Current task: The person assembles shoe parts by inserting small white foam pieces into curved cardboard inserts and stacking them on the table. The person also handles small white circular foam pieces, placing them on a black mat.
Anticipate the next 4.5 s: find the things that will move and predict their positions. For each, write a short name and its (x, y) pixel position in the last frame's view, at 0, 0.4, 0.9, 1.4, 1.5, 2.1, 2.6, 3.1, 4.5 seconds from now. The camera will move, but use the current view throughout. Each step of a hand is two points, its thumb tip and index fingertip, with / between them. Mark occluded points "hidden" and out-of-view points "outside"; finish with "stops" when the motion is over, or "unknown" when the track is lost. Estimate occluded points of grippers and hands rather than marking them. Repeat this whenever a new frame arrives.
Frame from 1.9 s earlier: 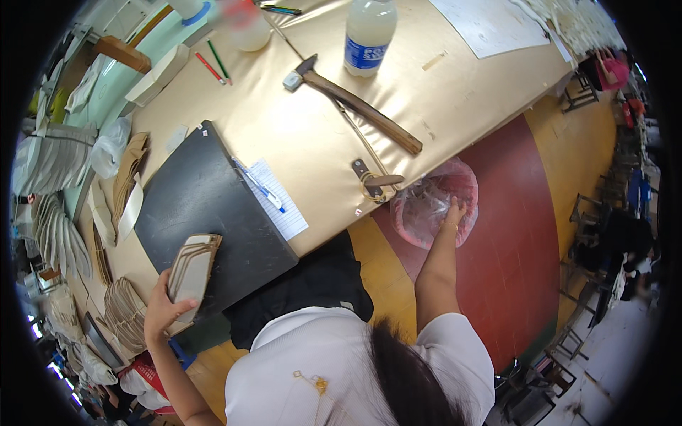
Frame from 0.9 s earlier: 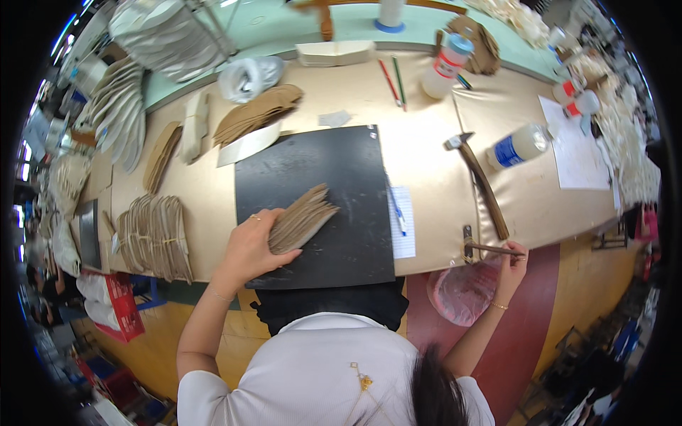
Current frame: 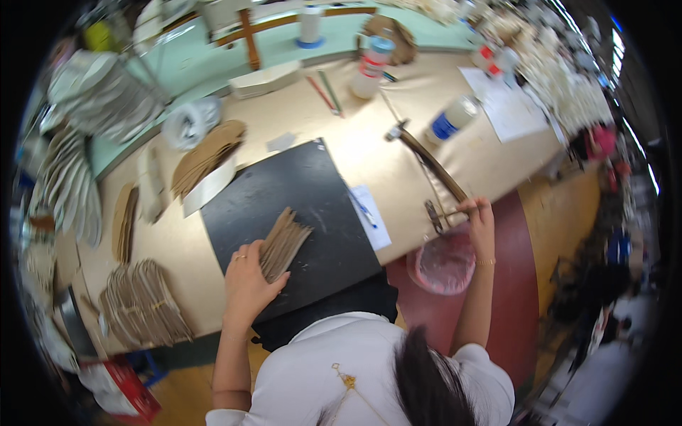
stack of curved cardboard inserts: (282, 245) (284, 245) (287, 251) (270, 259) (269, 259) (264, 258) (245, 256) (249, 236) (230, 295)
small grey paper label: (280, 142) (280, 142) (280, 142) (285, 143) (284, 143) (258, 258) (213, 267) (221, 251) (230, 281)
left hand: (284, 274)/(262, 243) (286, 276)/(262, 243) (287, 281)/(265, 241) (267, 272)/(263, 242) (263, 267)/(262, 242) (251, 259)/(258, 239) (218, 279)/(254, 237) (227, 267)/(266, 232) (232, 295)/(222, 263)
right hand: (473, 202)/(468, 205) (503, 176)/(506, 169) (323, 134)/(328, 109) (288, 143)/(305, 134) (290, 140)/(305, 134) (260, 234)/(266, 223) (290, 186)/(284, 172) (273, 262)/(261, 189) (262, 293)/(206, 227)

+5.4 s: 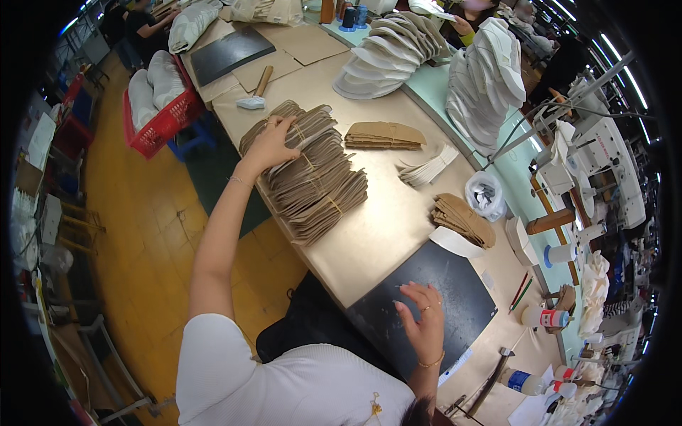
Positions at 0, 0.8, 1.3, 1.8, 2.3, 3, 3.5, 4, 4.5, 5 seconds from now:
stack of curved cardboard inserts: (295, 138) (299, 142) (294, 139) (320, 146) (316, 156) (317, 164) stops
left hand: (296, 151)/(291, 120) (302, 146)/(291, 114) (280, 130)/(268, 109) (315, 157)/(300, 113) (320, 172)/(317, 132) (336, 170)/(327, 123) (445, 220)/(453, 196) (475, 204)/(479, 191) (471, 208)/(479, 195) (475, 197)/(478, 194)
right hand: (397, 305)/(403, 292) (390, 306)/(394, 293) (389, 306)/(393, 293) (375, 303)/(378, 291) (380, 310)/(382, 298) (377, 310)/(379, 298) (378, 307)/(386, 292) (375, 304)/(382, 292) (374, 305)/(381, 294) (423, 286)/(436, 277)

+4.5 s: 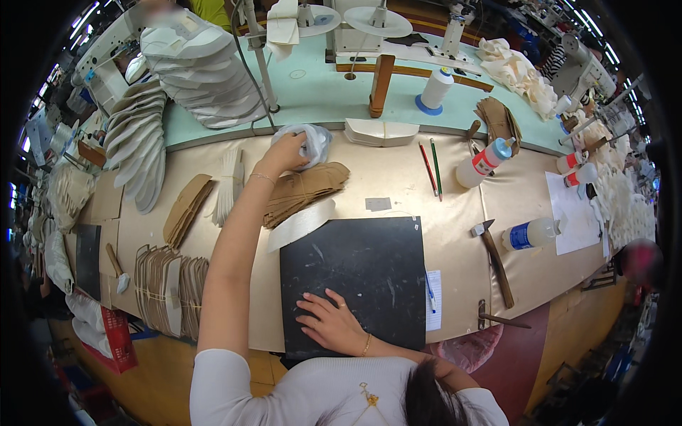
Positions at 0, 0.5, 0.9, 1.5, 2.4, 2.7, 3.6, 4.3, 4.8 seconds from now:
white curved strip: (302, 225) (302, 225) (306, 223) (458, 229) stops
bunch of grey and white round foam pieces: hidden hidden hidden (294, 137) (338, 274) (334, 274) (325, 269) (323, 279) (336, 291)
left hand: (308, 159)/(306, 140) (302, 147)/(302, 141) (303, 142)/(303, 134) (292, 140)/(289, 134) (336, 255)/(346, 254) (327, 252)/(341, 250) (311, 249)/(319, 243) (313, 261)/(323, 252) (336, 271)/(347, 263)
right hand: (307, 330)/(301, 318) (317, 285)/(316, 270) (329, 208)/(335, 186) (476, 241)/(488, 229) (356, 263)/(347, 238) (370, 278)/(368, 257) (366, 277)/(373, 257) (360, 294)/(361, 283) (355, 299)/(350, 286)

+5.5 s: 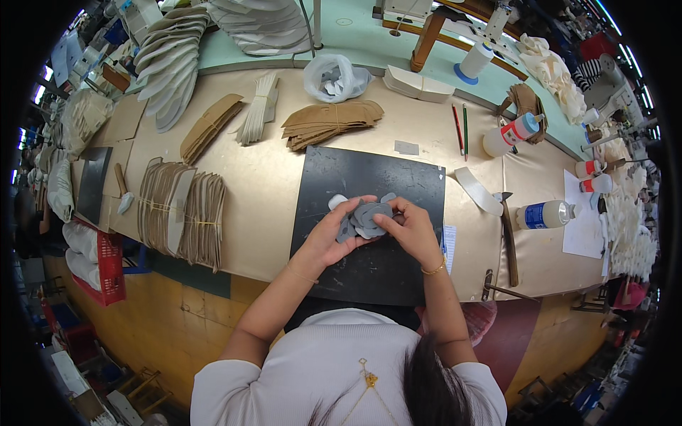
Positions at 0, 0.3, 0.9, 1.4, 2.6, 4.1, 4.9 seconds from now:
bunch of grey and white round foam pieces: (362, 219) (354, 219) (350, 217) (351, 220) (344, 219) (345, 222) (343, 210)
left hand: (356, 200)/(374, 198) (353, 205)/(371, 200) (354, 216)/(362, 204) (353, 216)/(361, 204) (343, 209)/(356, 205) (354, 219)/(360, 208) (348, 200)/(356, 193)
right hand: (376, 218)/(380, 211) (368, 219)/(376, 198) (363, 228)/(373, 212) (372, 218)/(381, 219) (387, 207)/(402, 185) (374, 222)/(380, 220) (394, 211)/(397, 198)

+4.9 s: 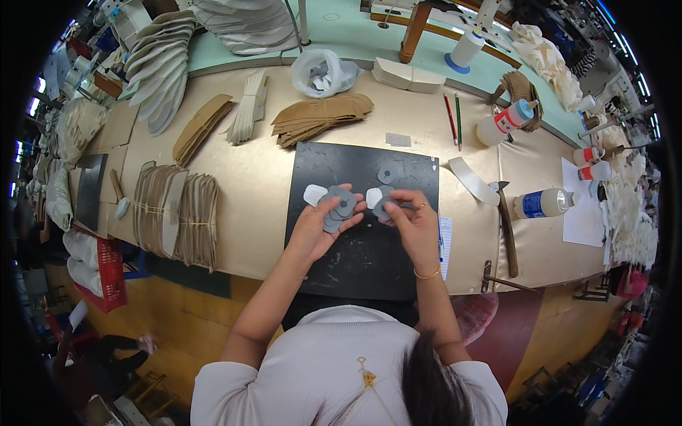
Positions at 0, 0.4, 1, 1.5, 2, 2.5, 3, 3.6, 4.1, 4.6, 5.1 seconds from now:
bunch of grey and white round foam pieces: (335, 206) (332, 214) (336, 220) (335, 222) (324, 224) (338, 223) (344, 234) (338, 227) (342, 225) (339, 218) (336, 220)
left hand: (339, 195)/(348, 187) (341, 206)/(345, 198) (345, 217)/(350, 208) (342, 216)/(349, 208) (326, 211)/(339, 204) (354, 219)/(357, 213) (356, 225)/(359, 219) (347, 215)/(350, 207) (327, 207)/(347, 204) (330, 206)/(343, 196) (342, 214)/(340, 194)
right hand: (387, 204)/(389, 191) (368, 207)/(372, 197) (357, 217)/(361, 202) (368, 213)/(376, 200) (393, 197)/(402, 186) (360, 209)/(360, 198) (368, 201)/(371, 194) (374, 214)/(376, 210) (349, 233)/(359, 211) (347, 237)/(354, 224) (370, 222)/(382, 202)

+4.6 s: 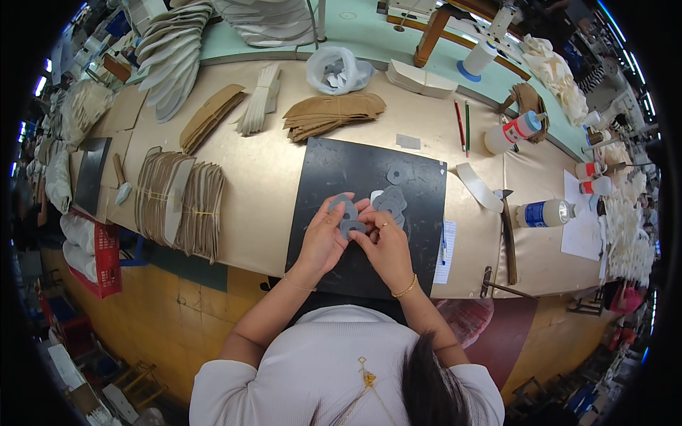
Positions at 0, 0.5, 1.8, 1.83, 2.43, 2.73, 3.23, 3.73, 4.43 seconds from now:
bunch of grey and white round foam pieces: (347, 215) (344, 217) (387, 209) stops
left hand: (339, 203)/(351, 194) (350, 211)/(349, 192) (362, 198)/(359, 193) (363, 198)/(360, 194) (382, 208)/(380, 200) (368, 176)/(361, 175) (346, 101)/(345, 95) (346, 82)/(338, 76) (337, 63)/(331, 63)
right hand: (353, 235)/(362, 222) (378, 221)/(390, 202) (385, 221)/(392, 204) (385, 221)/(392, 204) (407, 212)/(412, 188) (423, 202)/(429, 185) (417, 177)/(419, 167) (411, 177)/(414, 171) (411, 176)/(413, 170)

